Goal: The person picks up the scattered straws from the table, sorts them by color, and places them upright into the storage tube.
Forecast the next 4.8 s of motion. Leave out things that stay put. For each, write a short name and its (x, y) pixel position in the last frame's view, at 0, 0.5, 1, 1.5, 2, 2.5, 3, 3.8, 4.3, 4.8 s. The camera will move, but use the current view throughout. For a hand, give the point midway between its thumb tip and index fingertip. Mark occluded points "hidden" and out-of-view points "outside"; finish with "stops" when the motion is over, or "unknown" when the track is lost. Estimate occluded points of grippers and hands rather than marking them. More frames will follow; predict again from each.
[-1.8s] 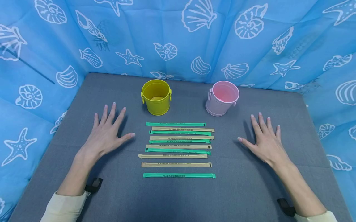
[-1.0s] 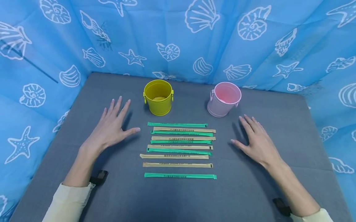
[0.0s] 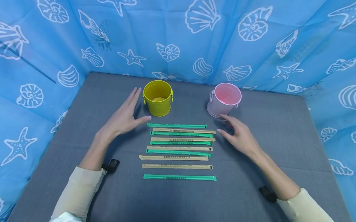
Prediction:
green paper-wrapped straw: (177, 126) (177, 126) (177, 126) (177, 126) (177, 126) (181, 122) (184, 122) (191, 109) (192, 94) (186, 91)
right hand: (222, 123) (215, 123) (210, 124) (205, 124) (203, 126) (207, 125) (209, 121) (221, 106) (222, 90) (214, 84)

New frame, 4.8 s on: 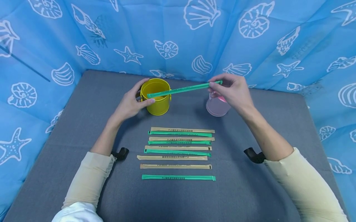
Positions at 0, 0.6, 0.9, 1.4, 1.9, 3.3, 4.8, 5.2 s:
green paper-wrapped straw: (185, 89) (178, 88) (173, 88) (170, 88) stops
right hand: (213, 83) (202, 80) (194, 77) (183, 79) (186, 81) (213, 113) (209, 134) (207, 135)

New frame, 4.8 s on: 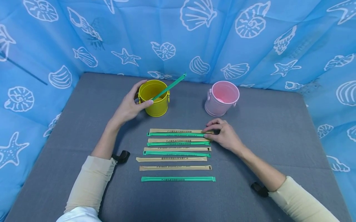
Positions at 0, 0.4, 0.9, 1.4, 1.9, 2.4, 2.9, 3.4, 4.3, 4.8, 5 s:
green paper-wrapped straw: (179, 134) (179, 134) (179, 134) (181, 129) (184, 122) (189, 118) (192, 101) (189, 90) (173, 87) (170, 87) (170, 86)
right hand: (207, 134) (206, 136) (207, 134) (210, 131) (214, 126) (220, 117) (225, 98) (218, 84) (192, 80) (184, 78) (183, 78)

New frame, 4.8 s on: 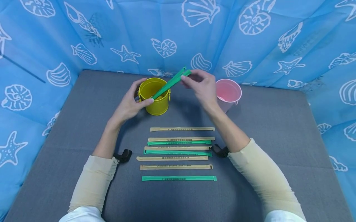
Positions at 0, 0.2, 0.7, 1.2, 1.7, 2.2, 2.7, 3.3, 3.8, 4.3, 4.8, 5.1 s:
green paper-wrapped straw: (180, 142) (180, 142) (180, 142) (180, 142) (180, 142) (180, 142) (180, 142) (180, 143) (181, 142) (184, 136) (195, 124) (197, 114)
right hand: (185, 76) (184, 76) (190, 84) (203, 105) (210, 121) (210, 135) (207, 141) (203, 145) (204, 143) (209, 135) (220, 120) (223, 111)

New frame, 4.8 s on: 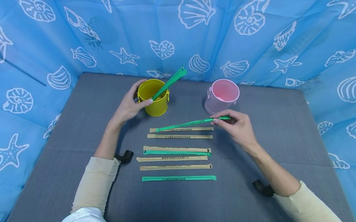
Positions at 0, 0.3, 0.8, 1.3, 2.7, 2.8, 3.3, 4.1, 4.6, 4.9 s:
green paper-wrapped straw: (193, 123) (195, 113) (197, 96) (189, 87) (170, 86) stops
right hand: (218, 119) (221, 110) (222, 92) (211, 82) (180, 80) (179, 81) (185, 96) (202, 134) (199, 146) (197, 152)

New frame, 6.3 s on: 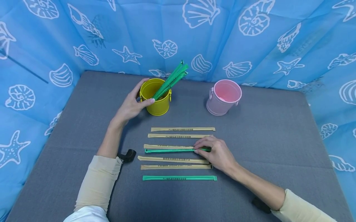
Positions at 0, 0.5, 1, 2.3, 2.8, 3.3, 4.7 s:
green paper-wrapped straw: (178, 150) (183, 139) (191, 124) (198, 92) (191, 88) (180, 86) (172, 86)
right hand: (198, 151) (203, 141) (212, 127) (218, 91) (208, 86) (197, 79) (183, 88)

